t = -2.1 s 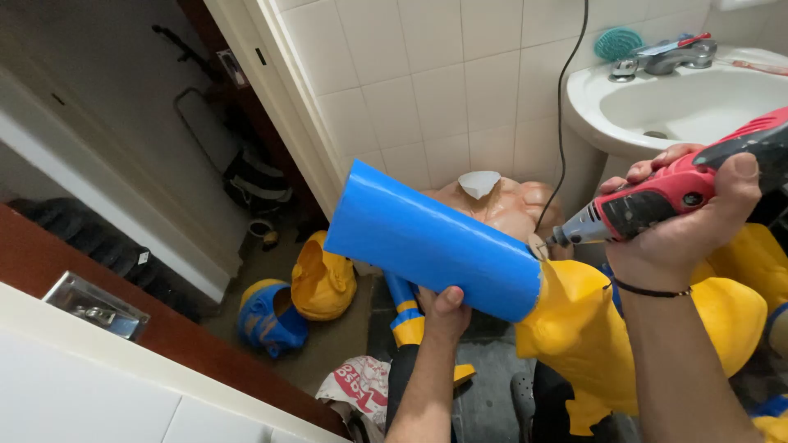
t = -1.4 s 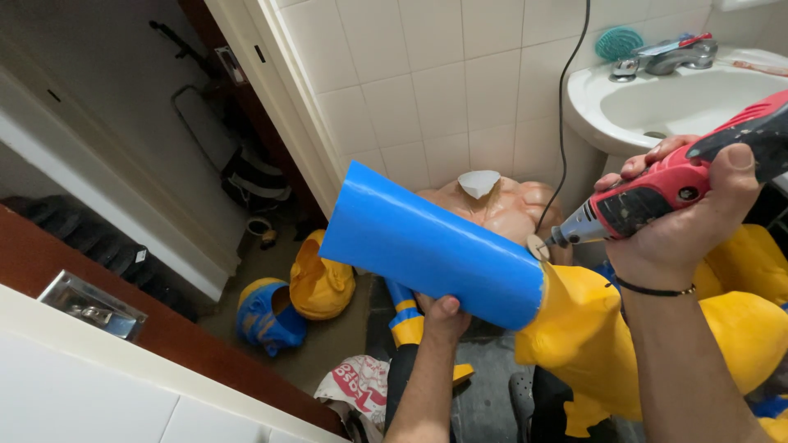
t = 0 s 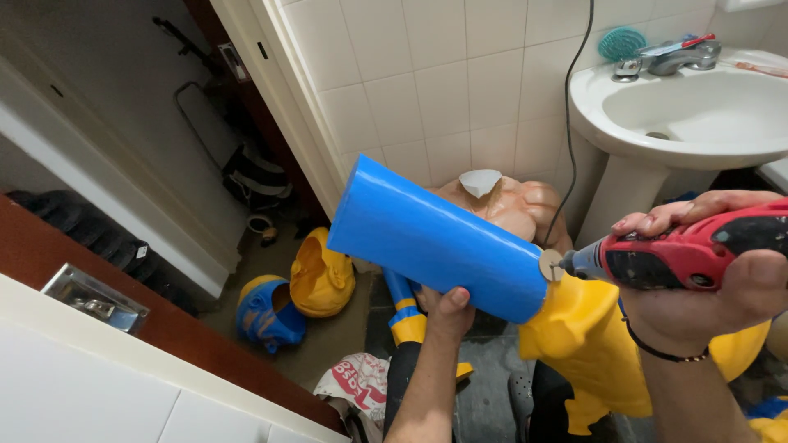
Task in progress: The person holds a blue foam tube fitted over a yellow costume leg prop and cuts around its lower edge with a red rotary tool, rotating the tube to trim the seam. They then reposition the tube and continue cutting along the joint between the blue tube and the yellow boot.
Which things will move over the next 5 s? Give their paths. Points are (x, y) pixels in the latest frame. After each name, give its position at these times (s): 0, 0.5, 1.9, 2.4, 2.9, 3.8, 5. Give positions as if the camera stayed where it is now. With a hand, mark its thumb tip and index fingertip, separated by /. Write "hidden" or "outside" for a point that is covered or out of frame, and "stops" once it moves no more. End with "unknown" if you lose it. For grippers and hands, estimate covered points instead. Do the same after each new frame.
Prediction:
blue and yellow costume leg prop: (505, 278) (504, 278) (507, 285) (485, 288) (476, 285) (483, 287) (489, 278)
red rotary tool: (686, 256) (683, 247) (679, 224) (738, 222) (744, 266) (619, 183) (650, 180)
left hand: (461, 291)/(453, 243) (461, 290)/(448, 241) (456, 304)/(460, 265) (412, 293)/(439, 222) (399, 288)/(432, 233) (432, 283)/(431, 230) (444, 264)/(426, 227)
right hand: (760, 271)/(708, 224) (747, 263)/(701, 221) (750, 233)/(691, 198) outside/(772, 197) outside/(737, 251) (663, 127)/(624, 146) (696, 126)/(652, 141)

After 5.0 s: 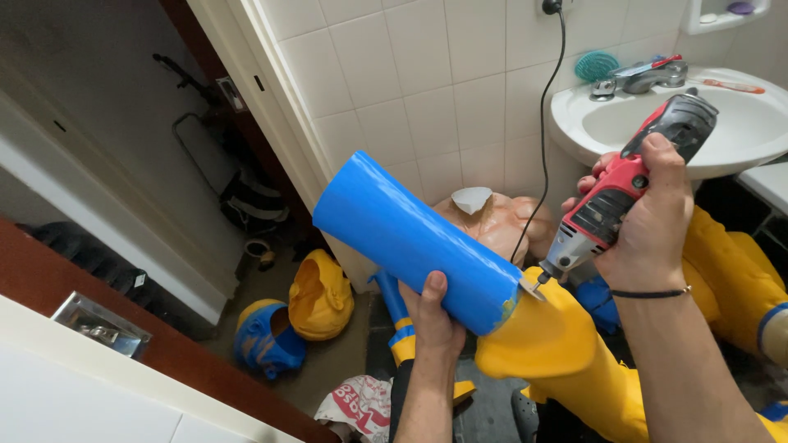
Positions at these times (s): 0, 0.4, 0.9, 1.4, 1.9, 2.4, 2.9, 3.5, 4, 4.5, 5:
blue and yellow costume leg prop: (480, 289) (484, 289) (487, 289) (494, 292) (496, 294) (499, 304) (498, 306) (498, 310) (497, 316) (497, 317) (495, 322)
red rotary tool: (623, 190) (635, 194) (652, 201) (690, 253) (699, 253) (696, 253) (704, 262) (697, 264) (706, 267) (701, 269) (694, 262)
left hand: (436, 277)/(418, 242) (443, 275)/(418, 239) (448, 274)/(425, 240) (458, 274)/(424, 240) (457, 279)/(427, 244) (452, 298)/(430, 256) (447, 302)/(432, 258) (447, 309)/(437, 259) (450, 312)/(443, 243) (449, 314)/(441, 243) (447, 325)/(446, 248)
right hand: (659, 138)/(622, 153) (680, 141)/(632, 159) (699, 162)/(642, 189) (761, 256)/(689, 238) (765, 260)/(693, 243) (767, 255)/(693, 243) (783, 248)/(705, 246) (764, 268)/(699, 248) (776, 261)/(697, 255) (773, 261)/(692, 257) (757, 259)/(687, 252)

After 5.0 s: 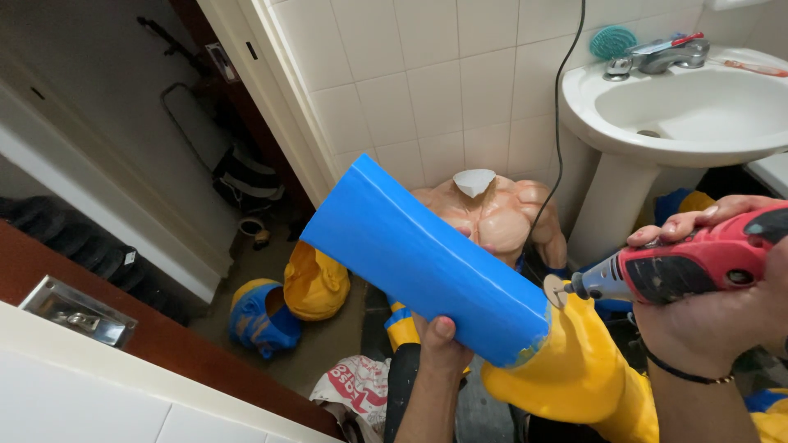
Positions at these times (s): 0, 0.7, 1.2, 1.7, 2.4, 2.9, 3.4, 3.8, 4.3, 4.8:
blue and yellow costume leg prop: (500, 317) (498, 327) (501, 325) (499, 327) (499, 327) (493, 325) (458, 309) (471, 313) stops
red rotary tool: (710, 260) (705, 239) (718, 265) (711, 239) (726, 266) (717, 281) (671, 263) (604, 219) (595, 211) (597, 210)
left hand: (450, 321)/(449, 238) (448, 337)/(459, 244) (448, 333)/(457, 241) (447, 335)/(459, 243) (446, 337)/(458, 242) (427, 332)/(452, 239) (390, 296)/(409, 262) (409, 309)/(406, 267) (414, 311)/(399, 264) (417, 311)/(406, 266)
right hand: (781, 259)/(703, 249) (783, 207)/(694, 225) outside/(696, 246) (781, 207)/(699, 228) outside/(703, 248) (783, 251)/(691, 273) (731, 229)/(665, 242) (638, 175)/(603, 192) (622, 170)/(611, 171) (622, 169)/(606, 174)

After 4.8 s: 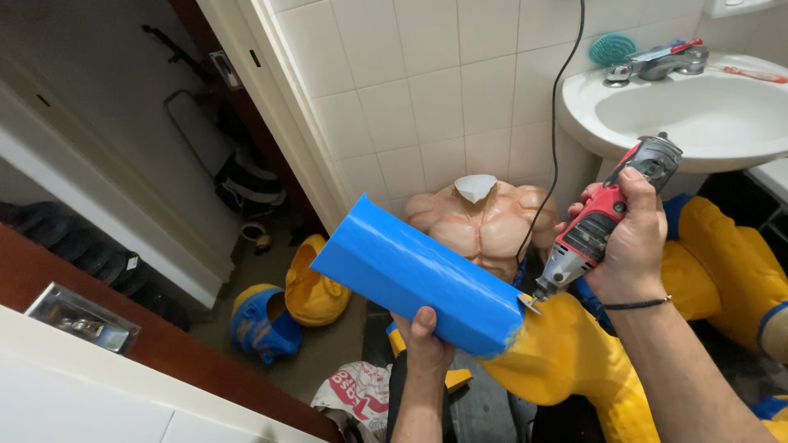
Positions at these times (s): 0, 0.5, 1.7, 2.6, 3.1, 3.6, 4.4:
red rotary tool: (606, 213) (608, 216) (620, 224) (630, 235) (638, 249) (639, 253) (632, 251)
right hand: (632, 172)/(615, 177) (636, 176)/(606, 190) (650, 184)/(616, 199) (662, 195)/(617, 212) (668, 221)/(626, 222) (670, 222)/(625, 229) (661, 211)/(617, 226)

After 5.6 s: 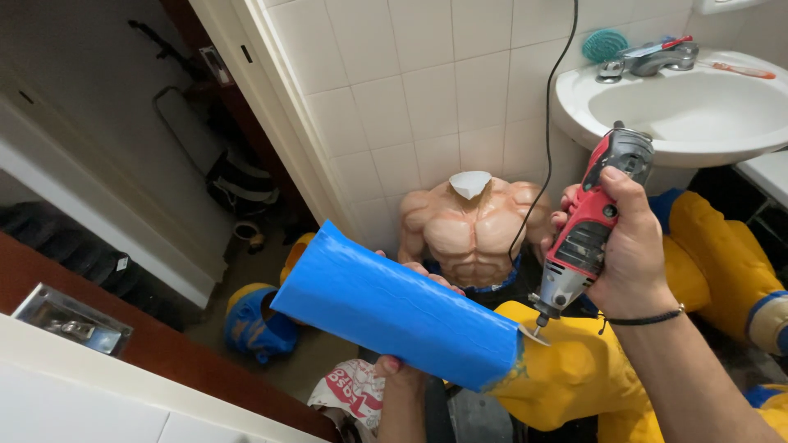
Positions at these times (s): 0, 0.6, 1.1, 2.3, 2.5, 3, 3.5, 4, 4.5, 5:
blue and yellow costume leg prop: (473, 346) (476, 348) (477, 347) (480, 340) (482, 338) (457, 332) (466, 312) (482, 301) (481, 315) (486, 317)
red rotary tool: (592, 219) (604, 225) (609, 227) (617, 240) (618, 250) (680, 246) (695, 280) (720, 294) (647, 266) (643, 267)
left hand: (396, 361)/(379, 254) (400, 361)/(385, 254) (401, 359)/(398, 260) (406, 353)/(421, 282) (406, 352)/(420, 286) (373, 325)/(407, 250) (415, 279)/(411, 255) (466, 276)/(442, 238) (467, 289)/(433, 247) (473, 292)/(436, 247)
right hand: (612, 172)/(575, 198) (628, 179)/(586, 206) (636, 179)/(597, 198) (645, 200)/(597, 221) (648, 209)/(593, 230) (738, 210)/(675, 211) (752, 246)/(690, 256) outside/(725, 265) (700, 236)/(648, 242) (696, 240)/(644, 242)

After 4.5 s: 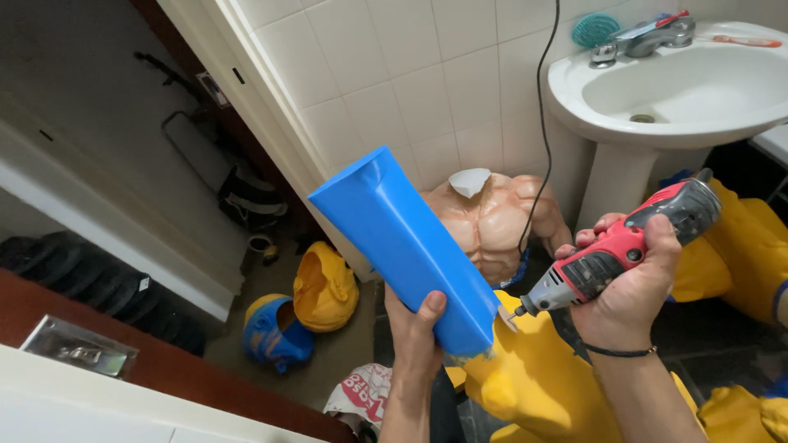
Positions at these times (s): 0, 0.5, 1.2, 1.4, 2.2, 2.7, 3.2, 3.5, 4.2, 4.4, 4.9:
red rotary tool: (618, 252) (614, 254) (606, 255) (608, 260) (616, 267) (602, 247) (601, 256) (607, 260) (621, 247) (616, 249) (612, 253)
right hand: (665, 218)/(618, 227) (662, 222)/(614, 228) (647, 219)/(601, 231) (645, 220)/(597, 237) (662, 230)/(604, 244) (642, 210)/(597, 225) (639, 216)/(594, 232) (648, 219)/(597, 237) (669, 210)/(619, 223) (662, 211)/(612, 223) (653, 214)/(603, 229)

